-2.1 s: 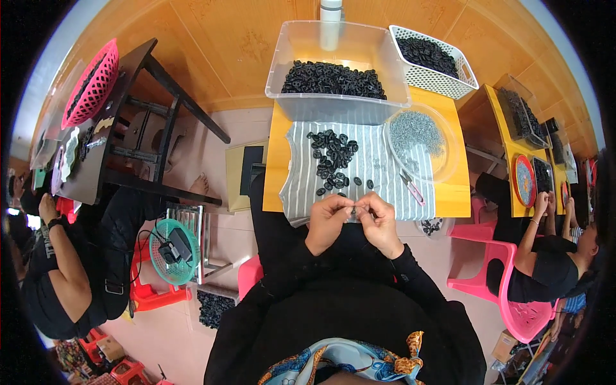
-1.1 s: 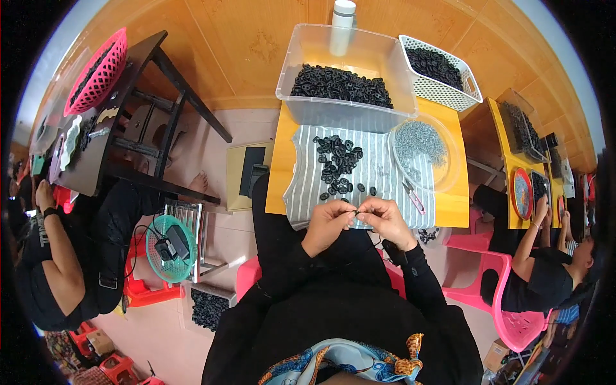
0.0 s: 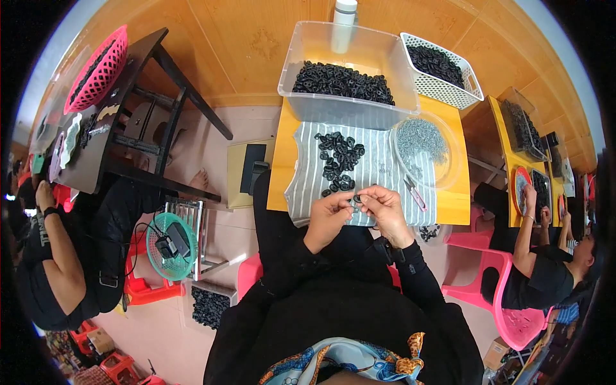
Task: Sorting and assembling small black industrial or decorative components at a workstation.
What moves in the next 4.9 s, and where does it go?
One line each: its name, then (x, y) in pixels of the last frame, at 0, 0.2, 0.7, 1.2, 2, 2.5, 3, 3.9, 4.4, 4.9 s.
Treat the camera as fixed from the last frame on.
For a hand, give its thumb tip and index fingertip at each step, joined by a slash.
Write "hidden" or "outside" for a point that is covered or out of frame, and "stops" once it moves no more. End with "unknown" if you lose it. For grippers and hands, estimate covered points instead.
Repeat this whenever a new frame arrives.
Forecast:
black oval plastic piece: hidden hidden hidden hidden hidden hidden (347, 196) (354, 200) (343, 208) (363, 186)
left hand: (350, 210)/(354, 194) (351, 211)/(355, 195) (351, 213)/(355, 196) (353, 211)/(357, 198) (356, 212)/(359, 204) (352, 209)/(351, 192) (336, 203)/(337, 192) (354, 207)/(356, 194) (344, 212)/(347, 204) (353, 192)/(357, 185)
right hand: (363, 196)/(358, 194) (362, 197)/(358, 195) (363, 199)/(359, 199) (362, 205)/(357, 203) (366, 213)/(362, 201) (448, 100)/(444, 89) (364, 188)/(364, 182) (363, 200)/(360, 197) (392, 184)/(391, 179) (393, 188)/(391, 186)

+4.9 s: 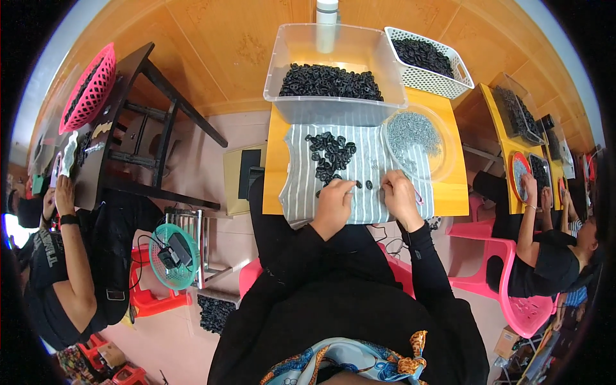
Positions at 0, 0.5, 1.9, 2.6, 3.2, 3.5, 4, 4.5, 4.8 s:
left hand: (349, 191)/(352, 183) (333, 193)/(334, 186) (346, 195)/(348, 186) (340, 195)/(336, 191) (334, 182)/(335, 180) (336, 181)/(336, 180) (344, 188)/(345, 183) (350, 205)/(356, 197) (351, 204)/(357, 197)
right hand: (389, 184)/(387, 182) (383, 187)/(383, 187) (382, 199)/(381, 198) (380, 199)/(381, 201) (380, 199)/(379, 199) (381, 199)/(379, 200) (378, 200)/(377, 199) (361, 204)/(361, 200) (362, 204)/(362, 200)

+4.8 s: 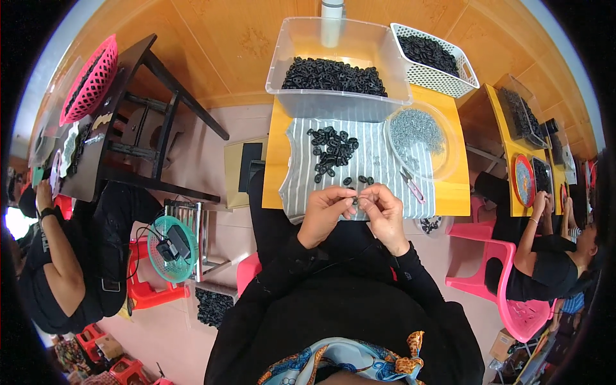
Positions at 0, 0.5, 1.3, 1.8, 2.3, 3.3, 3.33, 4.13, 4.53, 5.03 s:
black oval plastic base piece: (355, 201) (355, 205) (338, 202) (336, 202) (342, 202) (349, 202) (349, 202) (349, 201) (353, 202) (356, 205)
black oval plastic cap: (347, 181) (347, 181) (346, 181) (358, 191) (363, 195) (352, 198) (351, 198) (351, 198) (354, 200) (356, 204)
left hand: (350, 200)/(356, 194) (352, 202)/(356, 198) (335, 204)/(337, 193) (333, 205)/(335, 194) (340, 206)/(342, 195) (345, 208)/(350, 193) (346, 208)/(350, 193) (347, 206)/(349, 192) (350, 208)/(354, 193) (353, 211)/(356, 195)
right hand: (362, 200)/(362, 197) (363, 201)/(361, 199) (358, 182)/(354, 177) (366, 193)/(364, 190) (373, 195)/(373, 192) (357, 199)/(354, 196) (357, 199)/(354, 196) (355, 203)/(352, 196) (359, 209)/(355, 195) (363, 210)/(359, 196)

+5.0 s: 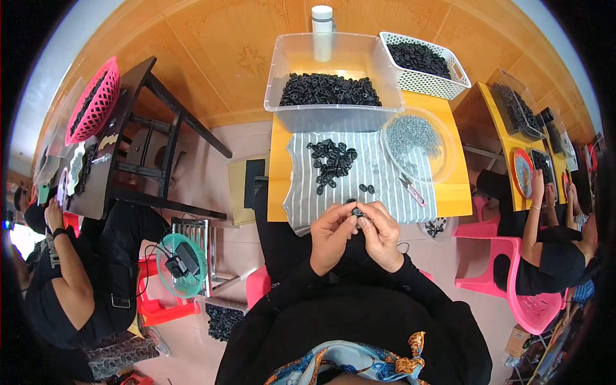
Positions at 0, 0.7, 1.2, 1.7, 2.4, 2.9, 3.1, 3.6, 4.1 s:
left hand: (355, 219)/(357, 204) (357, 220)/(360, 203) (356, 220)/(361, 204) (355, 217)/(358, 201) (357, 218)/(360, 205) (355, 219)/(356, 209) (355, 218)/(356, 207) (331, 208)/(329, 192) (331, 214)/(332, 205)
right hand: (364, 217)/(360, 204) (366, 213)/(363, 206) (367, 213)/(364, 206) (364, 214)/(361, 206) (364, 218)/(362, 208) (364, 217)/(359, 207) (363, 217)/(359, 208) (427, 81)/(425, 74) (358, 207)/(354, 201)

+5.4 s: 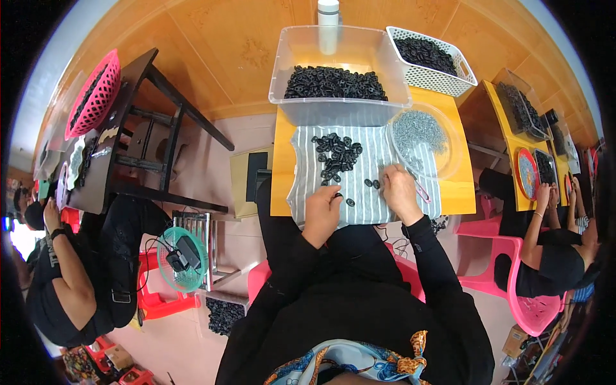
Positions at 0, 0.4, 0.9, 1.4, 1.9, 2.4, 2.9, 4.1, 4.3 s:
black oval plastic base piece: hidden hidden hidden hidden (356, 208) (352, 208) (339, 207) (347, 210) (345, 212)
left hand: (340, 197)/(340, 189) (320, 175)/(321, 168) (316, 178)/(315, 174) (347, 206)/(349, 200) (352, 210)/(355, 203) (349, 211)/(352, 206) (335, 208)/(337, 200) (342, 211)/(345, 204) (342, 213)/(345, 203)
right hand: (388, 179)/(389, 177) (390, 185)/(390, 181) (390, 184)/(390, 182) (389, 182)/(389, 182) (362, 205)/(359, 201) (359, 208)/(356, 202) (356, 208)/(355, 198) (360, 208)/(362, 204) (359, 205)/(358, 203)

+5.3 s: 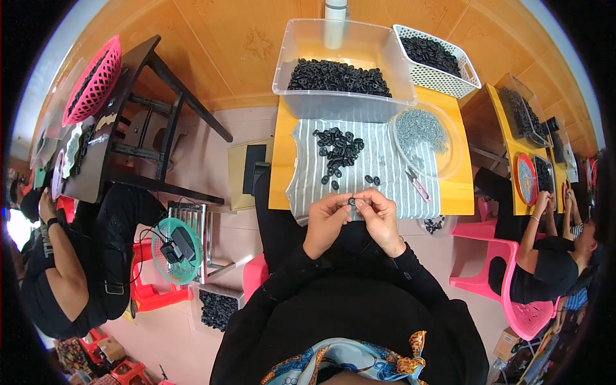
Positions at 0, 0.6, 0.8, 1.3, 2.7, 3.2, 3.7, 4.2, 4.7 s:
black oval plastic base piece: (351, 204) (359, 207) (362, 210) (362, 215) hidden hidden hidden hidden hidden
black oval plastic cap: (352, 201) (359, 205) (362, 208) (361, 213) hidden hidden hidden hidden hidden
right hand: (357, 202)/(354, 199) (364, 212)/(362, 202) (367, 214)/(365, 204) (367, 218)/(363, 211) (356, 170)/(352, 163) (369, 189)/(365, 181) (351, 173)/(351, 165) (372, 182)/(374, 179) (391, 203)/(390, 197)

